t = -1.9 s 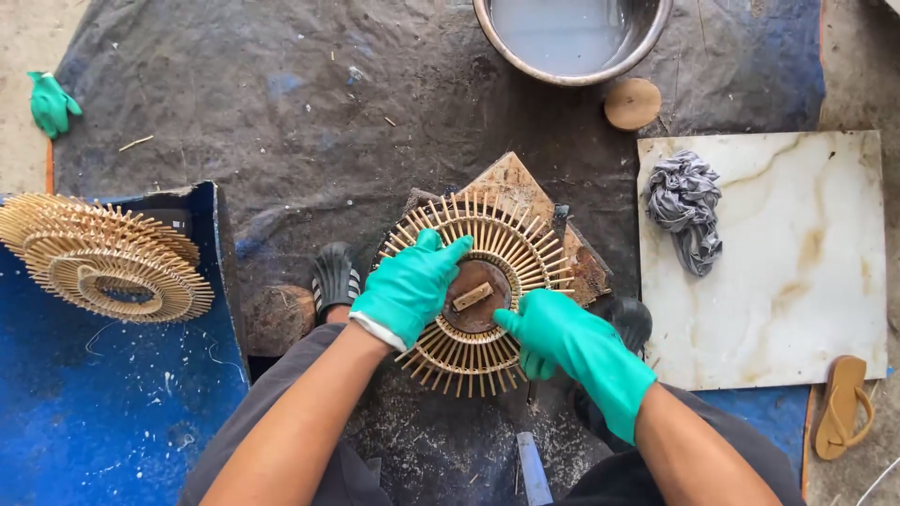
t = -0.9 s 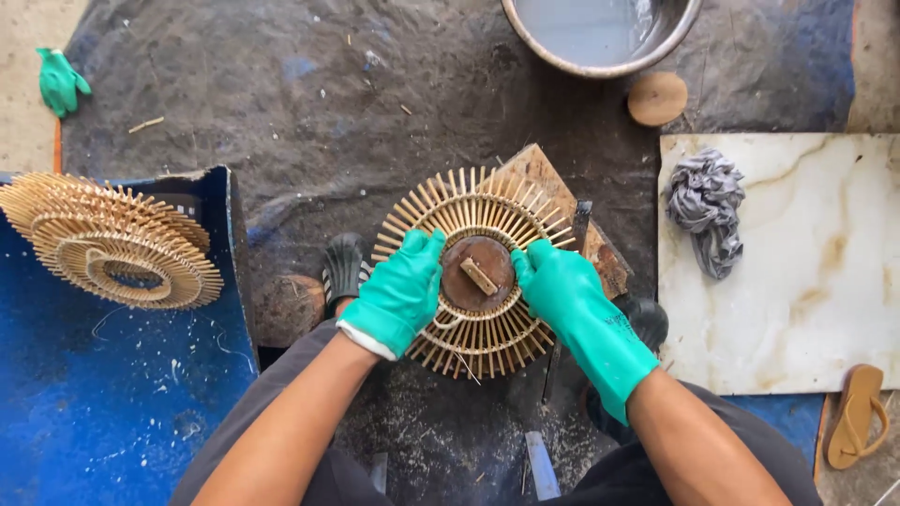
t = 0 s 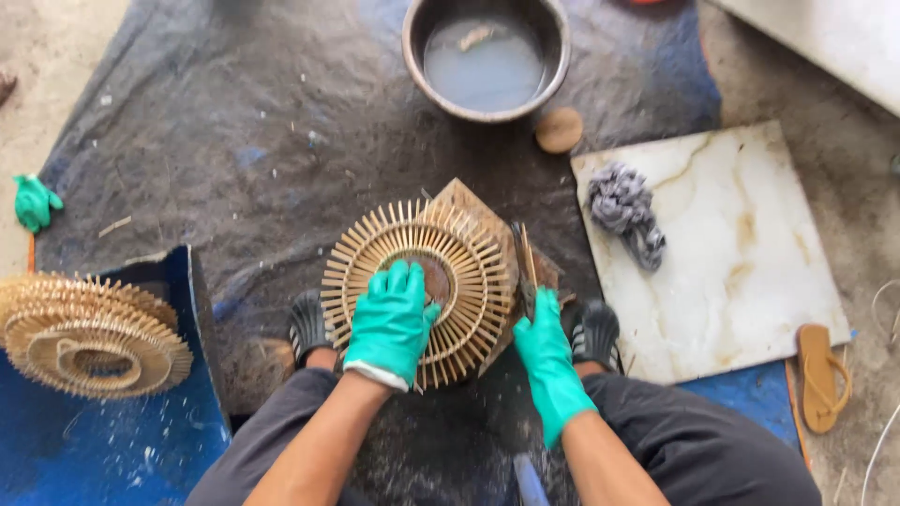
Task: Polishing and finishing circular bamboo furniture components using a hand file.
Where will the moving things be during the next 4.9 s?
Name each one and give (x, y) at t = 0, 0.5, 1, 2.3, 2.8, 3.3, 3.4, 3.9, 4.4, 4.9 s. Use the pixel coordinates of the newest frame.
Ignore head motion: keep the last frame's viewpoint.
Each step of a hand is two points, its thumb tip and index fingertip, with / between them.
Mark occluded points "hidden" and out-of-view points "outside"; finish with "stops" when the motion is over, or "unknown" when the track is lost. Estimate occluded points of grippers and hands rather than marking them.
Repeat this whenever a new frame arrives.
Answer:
round spoked bamboo frame: (418, 292) (444, 290) (444, 290) (444, 290) (444, 290) (444, 290) (421, 309) (421, 301) stops
brown wooden disc with handle: (426, 281) (450, 324) hidden hidden hidden hidden (428, 298) (431, 291) stops
long dark metal file: (525, 274) (527, 358) (573, 303) hidden (569, 285) (540, 281) (546, 283) (546, 277) (581, 312) (535, 409)
thin bamboo stick: (532, 267) (521, 282) (501, 308) hidden (558, 324) (523, 317) (536, 313) (546, 306) (543, 301) (545, 410)
left hand: (437, 311)/(417, 268) (444, 266)/(446, 258) (428, 279)/(433, 268) unknown
right hand: (524, 315)/(548, 285) (540, 373)/(522, 381) (544, 308)/(535, 288) (588, 214)/(601, 212) (555, 320)/(557, 318) (535, 318)/(535, 310) (540, 311)/(546, 309) (542, 304)/(551, 304) (563, 318)/(556, 325) (537, 410)/(506, 403)

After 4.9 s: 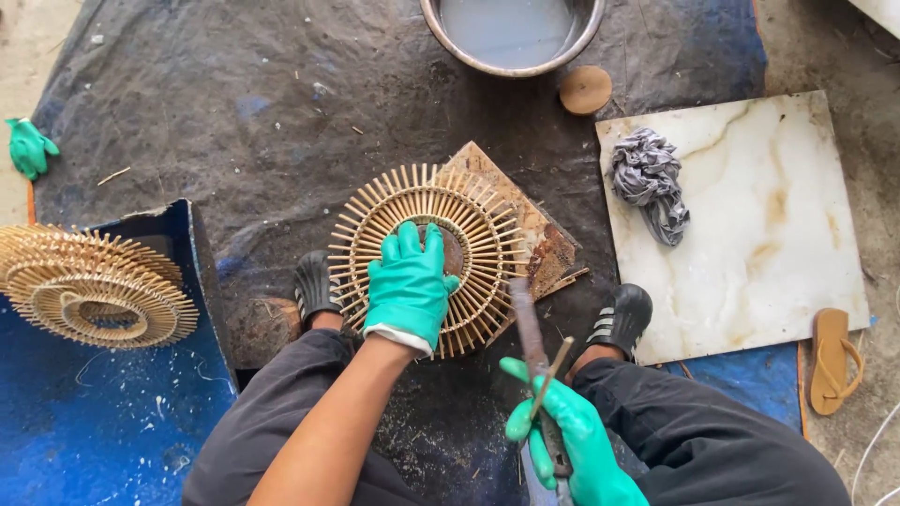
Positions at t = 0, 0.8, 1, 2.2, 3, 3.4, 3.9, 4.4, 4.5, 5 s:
round spoked bamboo frame: (427, 261) (440, 265) (441, 269) (437, 267) (451, 266) (448, 280) (443, 276) (437, 274) stops
brown wooden disc with handle: (437, 254) (450, 264) (451, 266) (451, 269) (457, 273) (456, 286) (453, 277) stops
long dark metal file: (540, 379) (621, 336) (610, 309) (596, 273) (694, 395) (694, 385) (633, 263) (615, 362) (586, 384) (561, 394)
thin bamboo stick: (550, 379) (584, 354) (576, 309) (578, 286) (516, 351) (546, 339) (582, 295) (575, 337) (568, 374) (576, 395)
left hand: (454, 281)/(430, 225) (447, 287)/(453, 238) (468, 296)/(441, 236) (459, 304)/(450, 242) (461, 303)/(456, 245) (452, 312)/(464, 260) (458, 315)/(445, 253) (457, 307)/(445, 254) stops
right hand: (542, 380)/(508, 371) (600, 332)/(581, 335) (580, 293)/(588, 300) (565, 273)/(592, 282) (552, 347)/(541, 326) (565, 333)/(558, 317) (580, 291)/(588, 296) (592, 353)/(579, 334) (582, 382)/(558, 360) (565, 401)/(528, 385)

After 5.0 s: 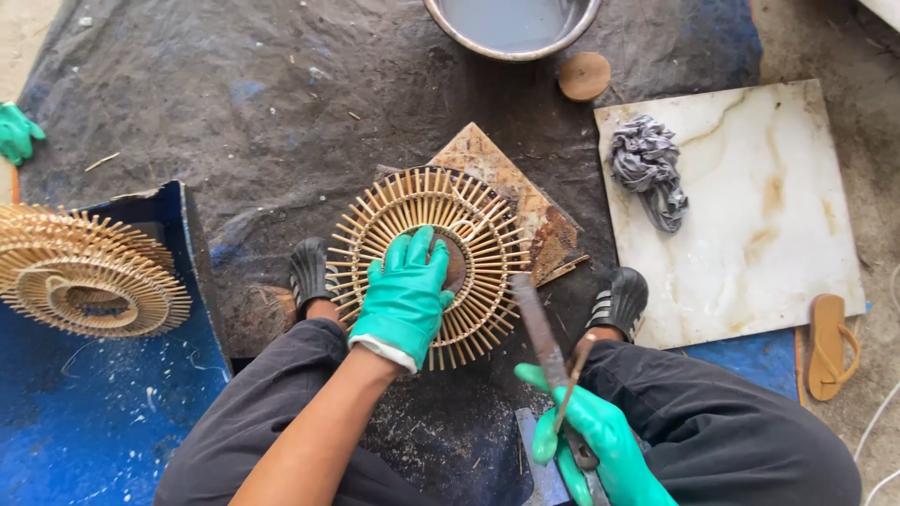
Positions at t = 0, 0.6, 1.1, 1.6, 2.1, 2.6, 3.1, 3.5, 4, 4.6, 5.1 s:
round spoked bamboo frame: (427, 267) (429, 264) (423, 258) (423, 266) (419, 262) (419, 262) (416, 254) (415, 253) (421, 251) (425, 247) (431, 247)
brown wooden disc with handle: (440, 264) (438, 261) (433, 257) (432, 262) (429, 260) (429, 257) (425, 249) (423, 248) (432, 246) (438, 244) (443, 241)
long dark metal file: (557, 382) (629, 256) (581, 249) (585, 227) (579, 225) (567, 221) (569, 344) (540, 362) (619, 227) (596, 221) (671, 210)
thin bamboo stick: (572, 382) (586, 282) (559, 276) (568, 251) (566, 245) (558, 248) (562, 380) (535, 383) (593, 260) (575, 256) (589, 255)
left hand: (450, 292)/(438, 240) (452, 294)/(432, 233) (446, 296)/(422, 229) (443, 297)/(422, 231) (431, 294)/(433, 234) (443, 292)/(419, 233) (450, 274)/(413, 232) (447, 273)/(413, 232) (447, 274)/(411, 219) (444, 278)/(429, 218) (446, 282)/(426, 216)
right hand: (562, 389)/(524, 373) (590, 279)/(604, 285) (550, 274)/(572, 277) (555, 248)/(584, 249) (553, 243)/(577, 248) (544, 244)/(566, 246) (573, 350)/(549, 361) (546, 364)/(518, 376) (579, 252)/(600, 257) (560, 251)/(585, 256) (579, 254)/(587, 250)

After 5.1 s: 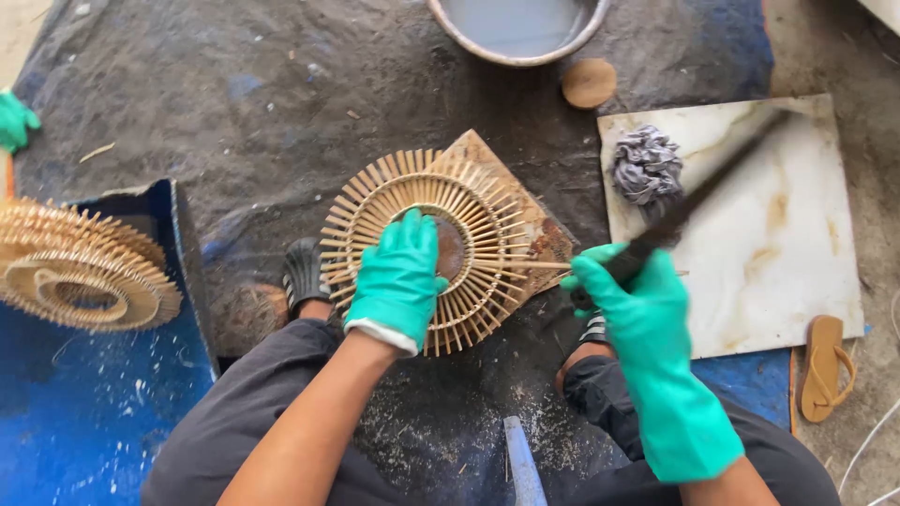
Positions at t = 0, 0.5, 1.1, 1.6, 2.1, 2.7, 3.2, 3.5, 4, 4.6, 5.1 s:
round spoked bamboo frame: (426, 252) (428, 261) (435, 264) (431, 271) (429, 270) (430, 272) (424, 275) stops
brown wooden disc with handle: (439, 246) (438, 259) (445, 263) (440, 270) (439, 269) (439, 270) (433, 273) stops
long dark metal file: (668, 225) (679, 309) (694, 294) (630, 240) (597, 246) (687, 235) (606, 230) (590, 233) (576, 360) (546, 373) (626, 321)
thin bamboo stick: (584, 267) (541, 304) (560, 280) (594, 269) (575, 274) (521, 275) (575, 261) (562, 265) (588, 408) (569, 421) (568, 314)
left hand: (440, 287)/(422, 220) (433, 286)/(431, 224) (440, 295)/(439, 232) (446, 306)/(440, 250) (432, 304)/(442, 254) (438, 311)/(442, 260) (437, 313)/(413, 244) (436, 313)/(415, 245) (437, 310)/(410, 244) (438, 310)/(410, 244) (431, 304)/(417, 246)
right hand: (574, 265)/(582, 261) (548, 297)/(548, 280) (561, 279)/(563, 264) (577, 261)/(594, 262) (560, 269)/(580, 270) (562, 260)/(564, 250) (562, 254)/(581, 255) (550, 257)/(570, 257) (570, 358)/(551, 343) (549, 365)/(523, 350) (606, 311)/(599, 281)

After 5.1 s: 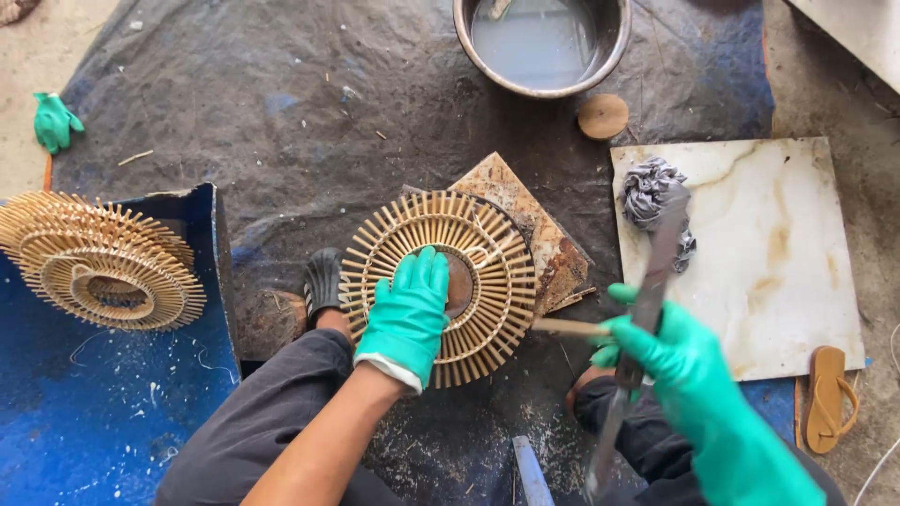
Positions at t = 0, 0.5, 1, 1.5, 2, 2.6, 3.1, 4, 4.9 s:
long dark metal file: (640, 337) (586, 230) (582, 235) (575, 387) (568, 382) (556, 368) (648, 253) (608, 245) (598, 247)
thin bamboo stick: (584, 329) (573, 255) (566, 259) (567, 432) (574, 455) (569, 408) (616, 277) (591, 273) (586, 272)
left hand: (447, 315)/(436, 258) (446, 318)/(429, 258) (436, 317)/(434, 259) (439, 302)/(430, 258) (432, 301)/(431, 263) (433, 294)/(442, 257) (461, 305)/(434, 247) (466, 306)/(436, 245) (461, 312)/(450, 254)
right hand: (621, 326)/(613, 298) (557, 251)/(580, 242) (552, 256)/(574, 247) (562, 391)/(553, 364) (559, 406)/(541, 379) (551, 364)/(530, 344) (604, 264)/(617, 268) (576, 266)/(604, 266) (568, 271)/(599, 274)

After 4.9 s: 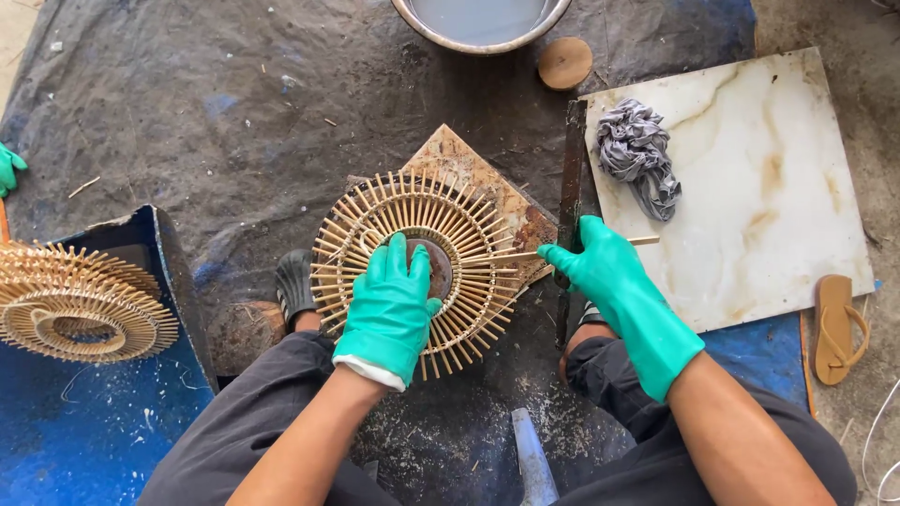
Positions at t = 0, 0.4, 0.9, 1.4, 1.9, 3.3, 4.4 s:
round spoked bamboo frame: (413, 275) (417, 279) (411, 281) (405, 284) (403, 279) (420, 302) (426, 298)
brown wooden disc with handle: (425, 271) (425, 278) (420, 279) (415, 282) (413, 277) (420, 302) (427, 293)
long dark metal file: (570, 222) (582, 210) (559, 222) (577, 203) (552, 211) (517, 252) (517, 252)
thin bamboo stick: (560, 250) (580, 234) (553, 249) (570, 233) (541, 240) (539, 292) hidden
left hand: (436, 307)/(417, 249) (436, 312)/(408, 257) (431, 315)/(407, 259) (421, 318)/(402, 261) (424, 315)/(392, 253) (396, 313)/(369, 280) (445, 303)/(401, 214)
right hand: (541, 251)/(574, 250) (556, 238)/(590, 230) (534, 251)/(566, 248) (548, 233)/(579, 231) (527, 242)/(559, 238) (522, 239)/(535, 241) (494, 231)/(512, 263)

